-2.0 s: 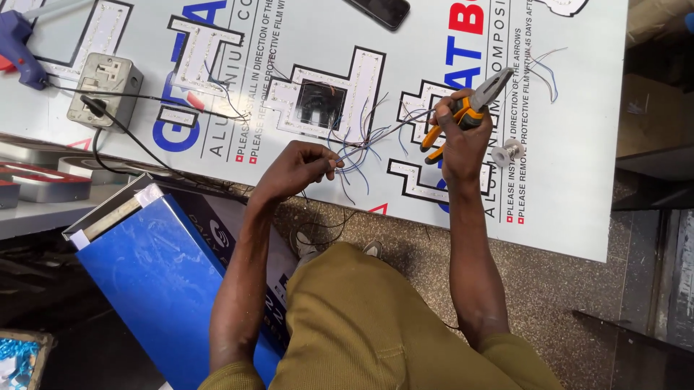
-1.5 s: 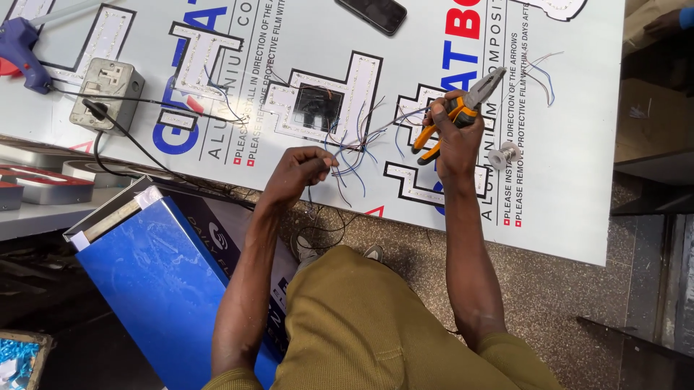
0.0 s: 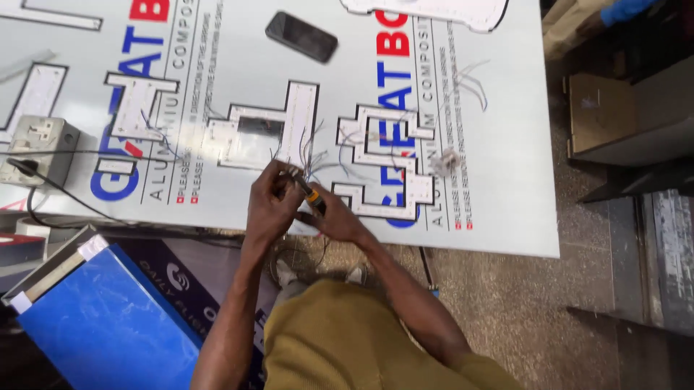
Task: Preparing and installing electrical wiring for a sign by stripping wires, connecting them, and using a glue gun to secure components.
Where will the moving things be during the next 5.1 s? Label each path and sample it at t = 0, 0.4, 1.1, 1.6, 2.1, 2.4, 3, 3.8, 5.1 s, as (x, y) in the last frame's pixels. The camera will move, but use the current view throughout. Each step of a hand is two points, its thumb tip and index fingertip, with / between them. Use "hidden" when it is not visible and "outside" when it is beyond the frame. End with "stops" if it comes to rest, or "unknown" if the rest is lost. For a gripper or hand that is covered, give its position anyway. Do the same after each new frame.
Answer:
orange and black pliers: (311, 196) (300, 181) (286, 168) (309, 179) (313, 193) (321, 198) (379, 187) (350, 197) (468, 189)
long thin black wire: (296, 182) (277, 174) (264, 175) (251, 159) (292, 178) (300, 179) (286, 188) (320, 205) (368, 195)
left hand: (297, 188)/(301, 176) (281, 175)/(278, 178) (256, 162)/(258, 175) (240, 149)/(246, 159) (293, 169)/(299, 176) (299, 171)/(302, 177) (285, 183)/(286, 186) (324, 201)/(318, 215) (334, 201)/(341, 206)
right hand: (293, 215)/(298, 197) (286, 189)/(291, 187) (283, 171)/(275, 156) (331, 184)/(314, 170) (346, 197)/(324, 183) (353, 203)/(328, 188) (369, 193)/(358, 175) (326, 201)/(333, 184) (450, 180)/(465, 169)

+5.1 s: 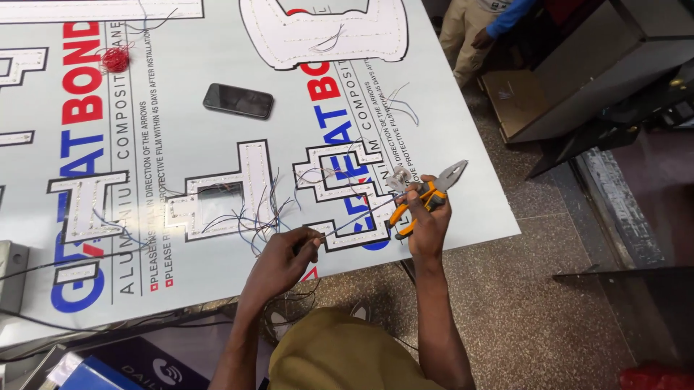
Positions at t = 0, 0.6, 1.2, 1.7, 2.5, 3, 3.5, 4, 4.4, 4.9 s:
orange and black pliers: (429, 196) (412, 199) (268, 236) (244, 249) (295, 241) (308, 244) (303, 244) (311, 245) (307, 242) (313, 237)
long thin black wire: (345, 225) (326, 230) (146, 293) (112, 280) (266, 224) (286, 236) (282, 234) (288, 234) (284, 229) (295, 242)
left hand: (316, 240)/(324, 243) (299, 250)/(303, 259) (107, 267)/(110, 259) (81, 274)/(81, 266) (259, 230)/(270, 221) (287, 238)/(279, 211) (291, 245)/(299, 227) (298, 246)/(311, 229) (290, 246)/(293, 224) (299, 245)/(306, 255)
right hand: (412, 193)/(422, 180) (394, 194)/(406, 182) (260, 241)/(255, 222) (233, 258)/(229, 245) (285, 259)/(281, 248) (301, 256)/(299, 230) (297, 256)/(294, 230) (298, 262)/(299, 249) (295, 251)/(304, 248) (315, 238)/(307, 229)

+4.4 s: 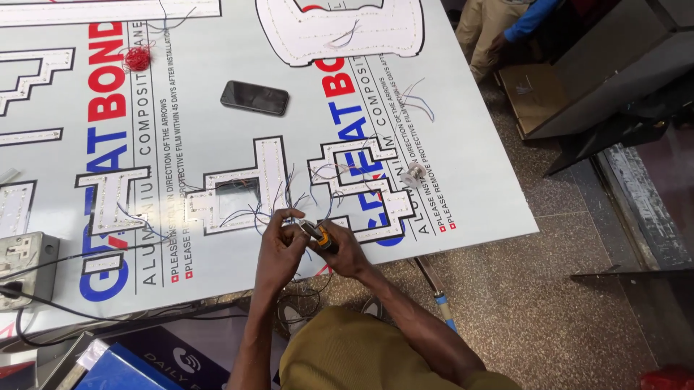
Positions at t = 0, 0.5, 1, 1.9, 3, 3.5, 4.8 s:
orange and black pliers: (319, 236) (325, 231) (333, 228) (332, 219) (369, 193) (363, 202) (394, 187)
long thin black wire: (297, 223) (307, 235) (324, 246) (288, 203) (279, 216) (315, 233) (331, 217)
left hand: (303, 239)/(305, 218) (312, 238)/(318, 248) (319, 239)/(325, 249) (281, 196)/(293, 200) (279, 208)/(283, 213) (310, 228)/(320, 236) (315, 227)/(324, 233)
right hand: (307, 245)/(316, 241) (326, 232)/(319, 223) (339, 226)/(321, 211) (360, 217)/(340, 209) (362, 205)/(356, 183) (348, 207)/(341, 185) (375, 183)/(379, 178)

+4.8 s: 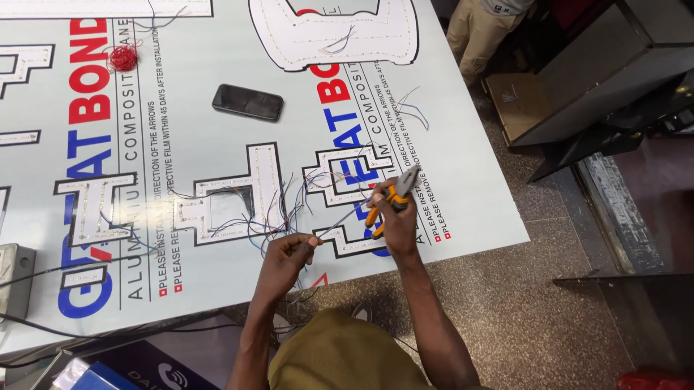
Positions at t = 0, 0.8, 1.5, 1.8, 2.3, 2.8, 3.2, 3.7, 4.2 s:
orange and black pliers: (395, 198) (404, 185) (363, 222) (336, 240) (325, 232) (321, 237) (319, 230) (314, 226) (313, 224)
long thin black wire: (331, 227) (327, 219) (281, 214) (273, 204) (295, 209) (301, 226) (304, 221) stops
left hand: (314, 238)/(322, 244) (302, 237)/(312, 236) (278, 217)/(284, 213) (267, 204)/(272, 200) (293, 212)/(299, 214) (302, 229)/(308, 227) (311, 229)/(313, 234) (303, 230)/(303, 237) (302, 229)/(306, 237)
right hand: (375, 194)/(380, 189) (386, 179)/(395, 172) (349, 221)/(347, 207) (320, 245)/(322, 224) (317, 239)/(316, 218) (314, 248)/(307, 220) (311, 242)/(311, 213) (306, 242)/(306, 231) (315, 232)/(313, 218)

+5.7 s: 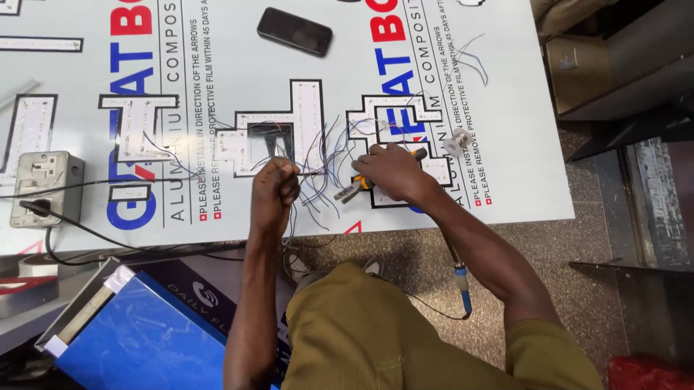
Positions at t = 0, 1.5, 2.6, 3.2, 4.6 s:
orange and black pliers: (358, 186) (350, 155) (339, 174) (376, 149) (372, 149)
long thin black wire: (304, 173) (298, 170) (313, 187) (311, 182) (308, 172)
left hand: (289, 168)/(294, 170) (291, 162)/(298, 165) (314, 189)/(311, 192) (296, 193)/(299, 200) (292, 183)/(295, 193)
right hand: (386, 181)/(361, 172) (339, 172)/(328, 148) (317, 182)/(319, 179) (356, 147)/(361, 138) (353, 146)/(355, 141)

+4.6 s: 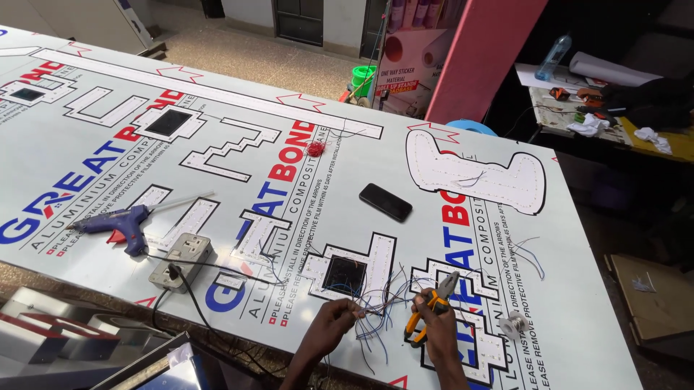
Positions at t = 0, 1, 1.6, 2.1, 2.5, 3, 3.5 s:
orange and black pliers: (434, 304) (412, 306) (390, 312) (385, 310) stops
long thin black wire: (374, 308) (357, 275) (384, 291) (375, 290) (374, 298) (380, 305) (372, 302)
left hand: (361, 312)/(361, 322) (354, 283)/(362, 275) (379, 304)/(393, 292) (379, 299)/(378, 274) (380, 300)/(373, 309) (384, 310)/(379, 323) (378, 308)/(369, 320)
right hand: (417, 297)/(419, 294) (398, 306)/(398, 296) (379, 318)/(375, 303) (372, 314)/(373, 300) (373, 315)/(375, 301) (375, 320)/(377, 311) (375, 324)/(374, 307)

